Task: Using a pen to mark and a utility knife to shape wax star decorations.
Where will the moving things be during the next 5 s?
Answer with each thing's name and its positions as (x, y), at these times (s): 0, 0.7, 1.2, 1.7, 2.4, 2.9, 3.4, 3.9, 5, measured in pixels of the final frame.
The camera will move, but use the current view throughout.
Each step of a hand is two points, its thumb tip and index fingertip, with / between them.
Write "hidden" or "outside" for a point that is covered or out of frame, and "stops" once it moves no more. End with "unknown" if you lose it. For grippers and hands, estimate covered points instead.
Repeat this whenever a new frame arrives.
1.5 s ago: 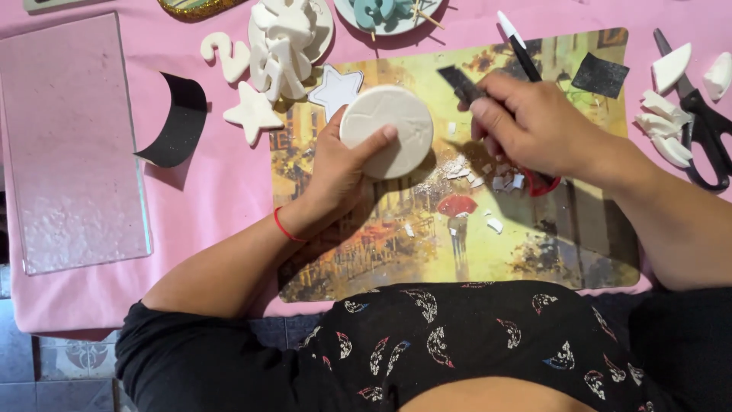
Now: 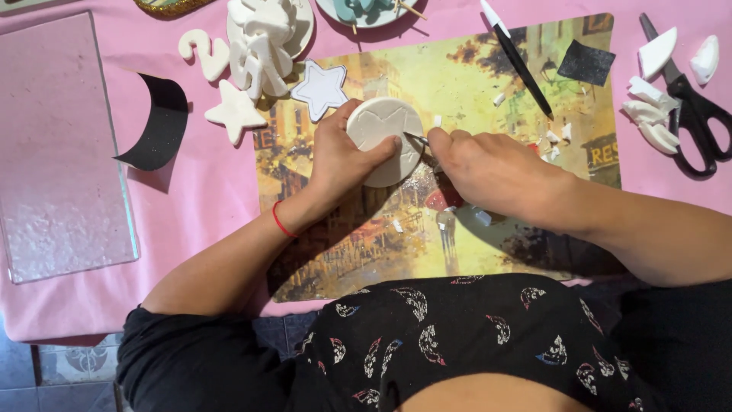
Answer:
round white wax disc with star outline: (384, 142) (385, 143) (383, 142) (383, 142) (372, 134) (380, 135) (377, 111) (381, 107) (385, 109)
red utility knife: (428, 143) (427, 149) (429, 145) (431, 149) (440, 146) (463, 126) (462, 128) (431, 135) (417, 138)
left hand: (398, 141)/(380, 117) (400, 143)/(383, 117) (397, 141)/(378, 116) (398, 140)/(380, 115) (384, 128)/(359, 102) (393, 147)/(374, 70) (394, 133)/(368, 87) (392, 128)/(375, 97) (389, 128)/(378, 103)
right hand: (459, 151)/(448, 150) (459, 155)/(450, 159) (457, 157)/(450, 163) (461, 160)/(452, 164) (472, 156)/(458, 163) (423, 140)/(428, 115) (432, 107)/(437, 106) (450, 141)/(458, 134) (450, 134)/(446, 140)

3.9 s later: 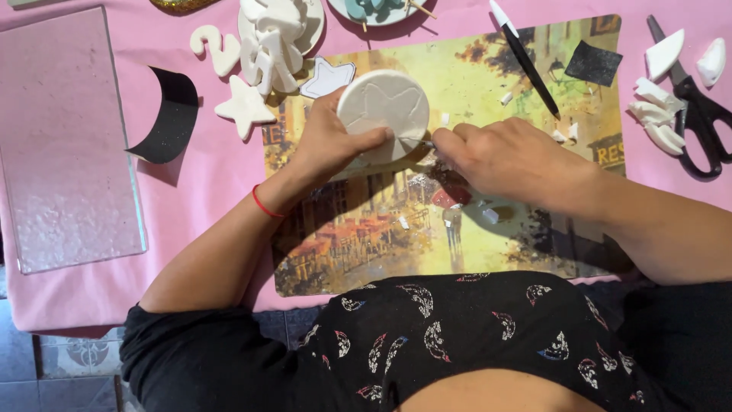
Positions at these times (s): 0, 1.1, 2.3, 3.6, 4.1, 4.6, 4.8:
round white wax disc with star outline: (383, 116) (387, 118) (371, 105) (381, 109) (380, 114) (386, 106) (382, 107)
red utility knife: (432, 144) (419, 146) (431, 140) (474, 122) (498, 108) (473, 110) (457, 121)
white wax wedge offcut: hidden hidden hidden (426, 136) (449, 149) (458, 119) (458, 119)
left hand: (394, 137)/(378, 106) (391, 136)/(380, 112) (382, 120)/(360, 97) (408, 124)/(381, 111) (401, 142)/(372, 103) (391, 128)/(381, 90) (403, 126)/(378, 101)
right hand: (451, 150)/(458, 143) (451, 144)/(447, 149) (465, 133)/(454, 135) (434, 155)/(438, 100) (453, 134)/(456, 116) (443, 108)/(457, 96) (450, 129)/(457, 136)

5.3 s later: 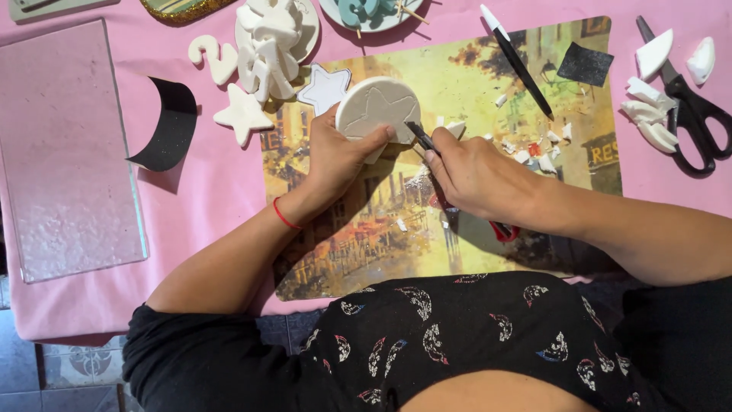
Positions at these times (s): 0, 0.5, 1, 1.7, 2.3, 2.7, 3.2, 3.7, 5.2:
round white wax disc with star outline: (377, 116) (379, 117) (379, 117) (376, 115) (379, 113) (378, 114) (378, 113) (376, 112) (395, 95)
red utility knife: (432, 150) (431, 151) (431, 150) (422, 143) stops
left hand: (402, 132)/(378, 115) (402, 132)/(378, 117) (399, 133)/(377, 117) (399, 131)/(377, 113) (400, 129)/(379, 111) (398, 130)/(377, 111) (398, 129)/(378, 111) (397, 126)/(372, 110) (398, 122)/(379, 95)
right hand: (427, 156)/(442, 165) (427, 152)/(441, 165) (428, 157)/(441, 168) (423, 150)/(433, 160) (417, 150)/(428, 157) (423, 157)/(434, 165) (421, 150)/(430, 160) (420, 158)/(427, 164) (443, 151)/(448, 153)

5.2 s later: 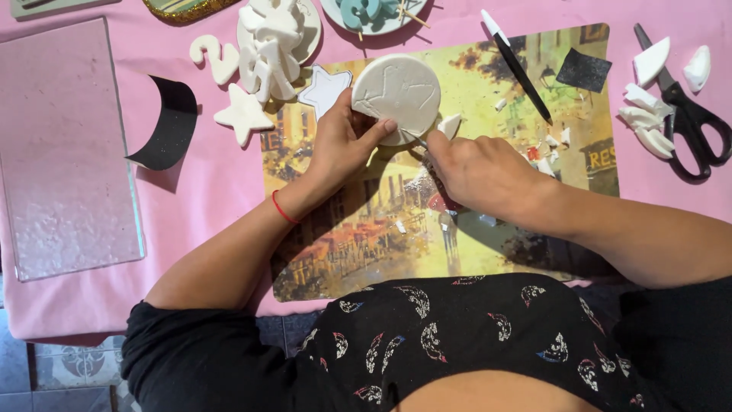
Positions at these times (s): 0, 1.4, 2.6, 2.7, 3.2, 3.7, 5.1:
round white wax disc with star outline: (396, 97) (397, 98) (392, 99) (393, 99) (364, 69) (386, 104) (384, 102)
red utility knife: (423, 144) (422, 144) (420, 142) (421, 142) (460, 92) (462, 124) (431, 147)
small white wax offcut: hidden hidden hidden hidden hidden (422, 140) (447, 128)
left hand: (398, 124)/(380, 98) (402, 123)/(382, 102) (399, 121)/(380, 101) (397, 121)/(381, 101) (377, 99)/(348, 76) (415, 124)/(387, 102) (394, 120)/(380, 108)
right hand: (443, 153)/(448, 155) (444, 152)/(444, 154) (445, 150)/(445, 152) (446, 150)/(445, 153) (453, 104)/(467, 112) (411, 144)/(432, 121) (427, 151)/(438, 161)

